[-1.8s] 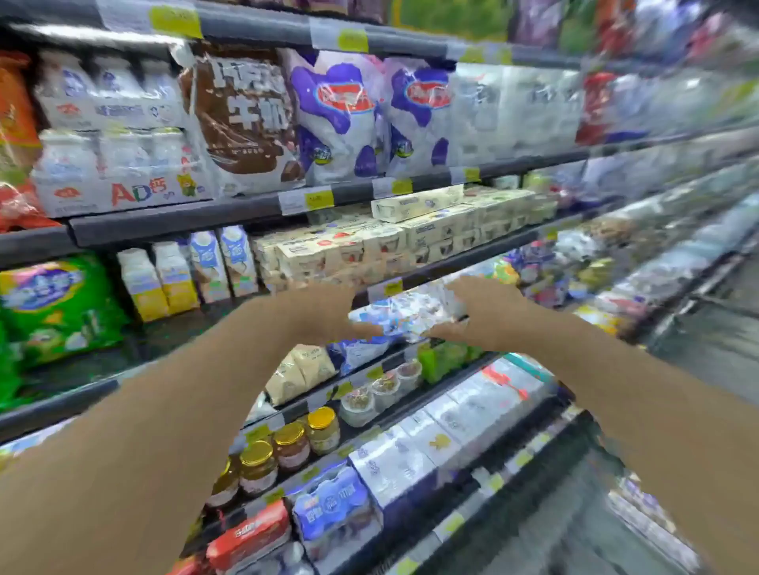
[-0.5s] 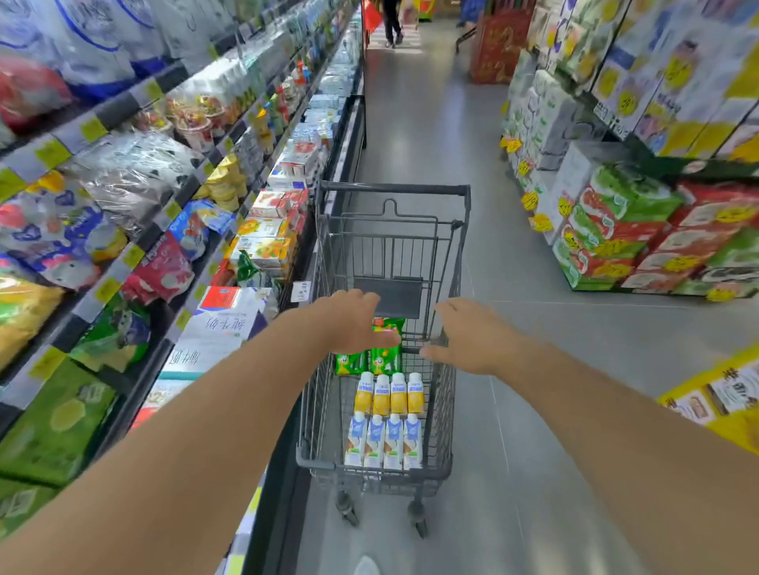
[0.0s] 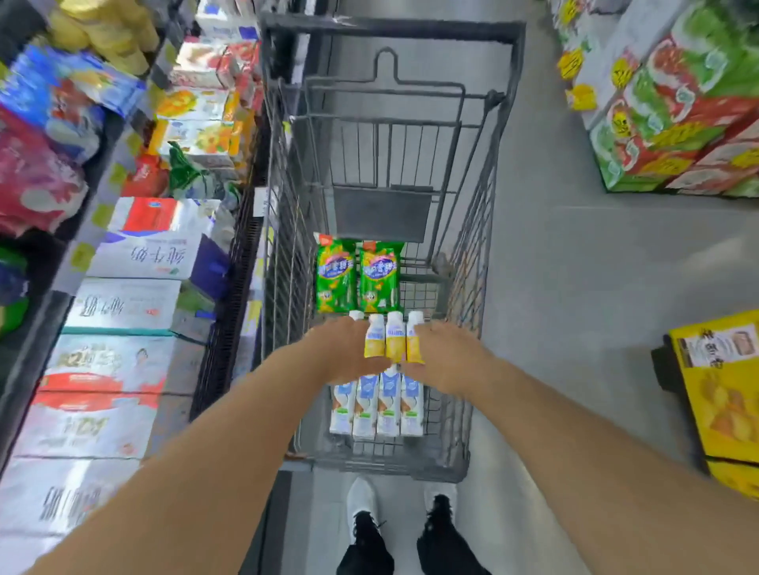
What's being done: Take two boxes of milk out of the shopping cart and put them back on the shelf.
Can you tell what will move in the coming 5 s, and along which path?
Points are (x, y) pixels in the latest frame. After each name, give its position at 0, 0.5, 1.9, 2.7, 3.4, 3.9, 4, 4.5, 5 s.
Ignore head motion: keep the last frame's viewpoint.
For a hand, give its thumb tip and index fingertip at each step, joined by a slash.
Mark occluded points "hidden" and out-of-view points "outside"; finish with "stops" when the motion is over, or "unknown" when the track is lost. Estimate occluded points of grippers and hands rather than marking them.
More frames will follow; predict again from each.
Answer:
blue and white milk carton: (343, 407) (343, 407) (321, 349) hidden hidden hidden hidden hidden hidden
blue and white milk carton: (412, 404) (412, 404) (410, 342) hidden hidden hidden hidden hidden hidden
left hand: (389, 356)/(368, 323) (367, 392)/(345, 370) (347, 353)/(323, 350) unknown
right hand: (398, 366)/(416, 342) (412, 396)/(416, 380) (400, 344)/(413, 337) unknown

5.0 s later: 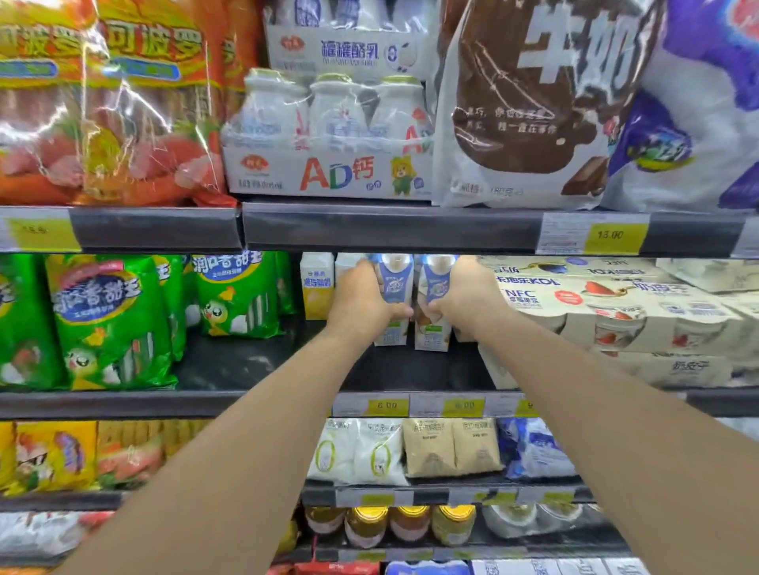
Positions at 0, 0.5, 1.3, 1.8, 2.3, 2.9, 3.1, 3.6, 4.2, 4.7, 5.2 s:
blue and white milk carton: (435, 301) (436, 302) (438, 299) (440, 300) (438, 296) (438, 295) (437, 295) (432, 282) stops
left hand: (414, 310)/(387, 284) (405, 316)/(385, 294) (405, 315)/(384, 291) (393, 324)/(362, 307) (382, 329)/(352, 311) (401, 314)/(379, 292) (399, 320)/(370, 300) (572, 426)/(519, 398) unknown
right hand: (426, 304)/(450, 282) (426, 284)/(459, 272) (424, 281)/(461, 275) (424, 280)/(458, 271) (426, 271)/(457, 274) (424, 277)/(459, 282) (420, 282)/(456, 297) (568, 410)/(592, 410) unknown

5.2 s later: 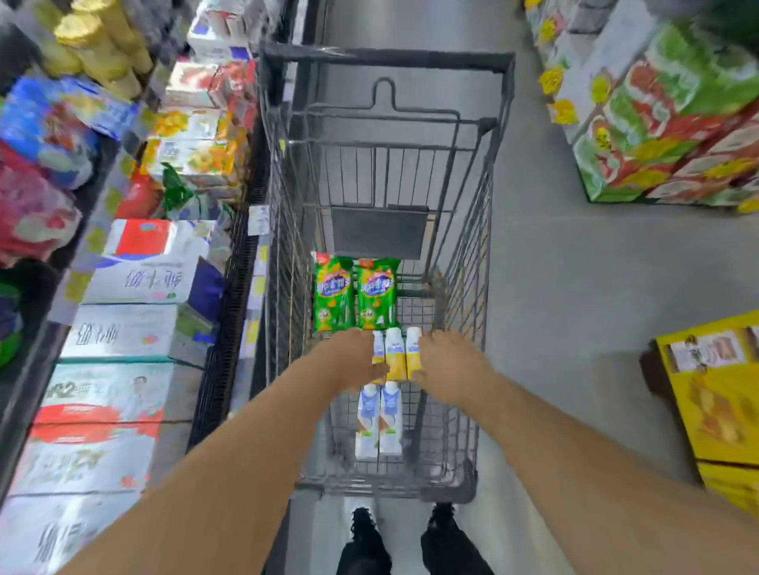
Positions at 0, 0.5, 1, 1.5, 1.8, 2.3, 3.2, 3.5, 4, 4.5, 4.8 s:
blue and white milk carton: (368, 422) (368, 422) (370, 424) (365, 397) (336, 328) hidden hidden hidden hidden hidden hidden
blue and white milk carton: (390, 420) (390, 420) (392, 420) (391, 395) (379, 322) hidden hidden hidden hidden hidden hidden
left hand: (387, 363)/(367, 342) (377, 406)/(364, 399) (378, 420)/(362, 413) (374, 397)/(363, 388) (350, 332)/(338, 316) unknown
right hand: (414, 367)/(425, 350) (387, 411)/(394, 410) (379, 424)/(390, 410) (376, 398)/(387, 384) (357, 334)/(380, 294) unknown

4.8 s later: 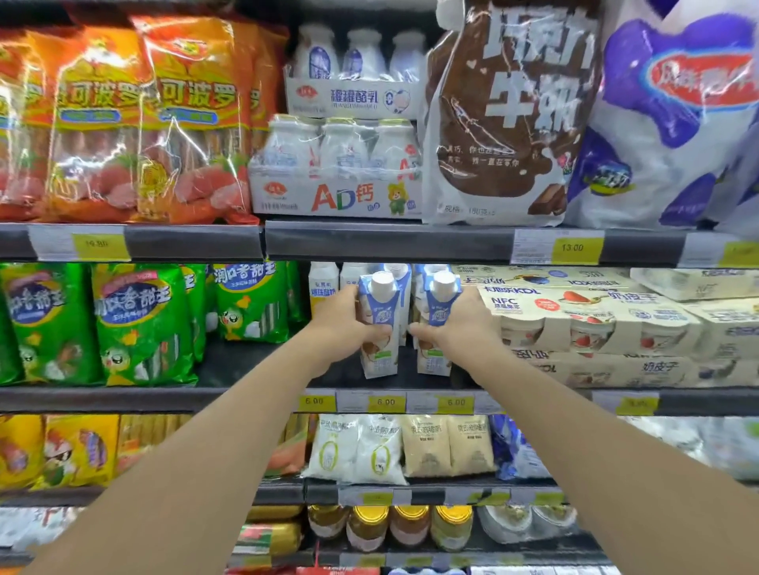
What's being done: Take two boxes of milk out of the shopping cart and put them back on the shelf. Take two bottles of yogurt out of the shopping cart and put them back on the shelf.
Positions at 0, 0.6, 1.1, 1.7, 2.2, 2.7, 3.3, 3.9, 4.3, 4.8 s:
blue and white milk carton: (378, 325) (385, 322) (392, 322) stops
left hand: (393, 329)/(377, 303) (397, 327)/(386, 297) (401, 324)/(385, 297) (402, 360)/(381, 352) outside unknown
right hand: (412, 323)/(452, 302) (418, 333)/(457, 314) (422, 362)/(452, 342) (479, 398)/(501, 373) outside unknown

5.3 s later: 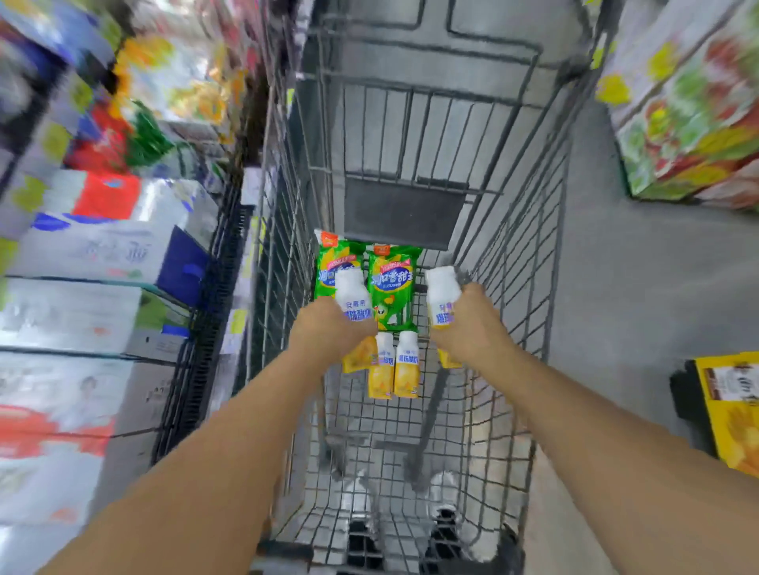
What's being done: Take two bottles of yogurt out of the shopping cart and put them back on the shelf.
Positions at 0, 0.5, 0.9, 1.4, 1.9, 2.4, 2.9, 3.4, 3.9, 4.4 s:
yellow and white yogurt bottle: (355, 320) (114, 92) hidden hidden hidden hidden hidden hidden hidden hidden
yellow and white yogurt bottle: (446, 317) outside hidden hidden hidden hidden hidden hidden hidden hidden
left hand: (376, 323)/(346, 333) (184, 112)/(46, 80) unknown
right hand: (433, 338)/(452, 312) (458, 136)/(536, 61) unknown

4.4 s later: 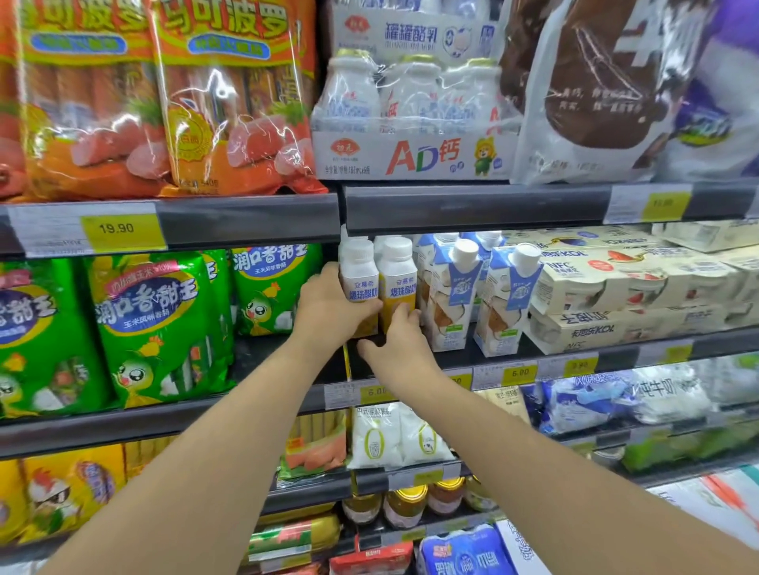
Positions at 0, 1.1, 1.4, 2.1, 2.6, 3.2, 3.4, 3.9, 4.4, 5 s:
left hand: (382, 301)/(350, 275) (382, 304)/(348, 282) (371, 307)/(334, 286) (604, 439)/(551, 394) outside outside outside outside outside outside
right hand: (362, 340)/(399, 308) (365, 350)/(398, 302) (383, 339)/(391, 319) (668, 448)/(668, 414) outside outside outside outside outside outside

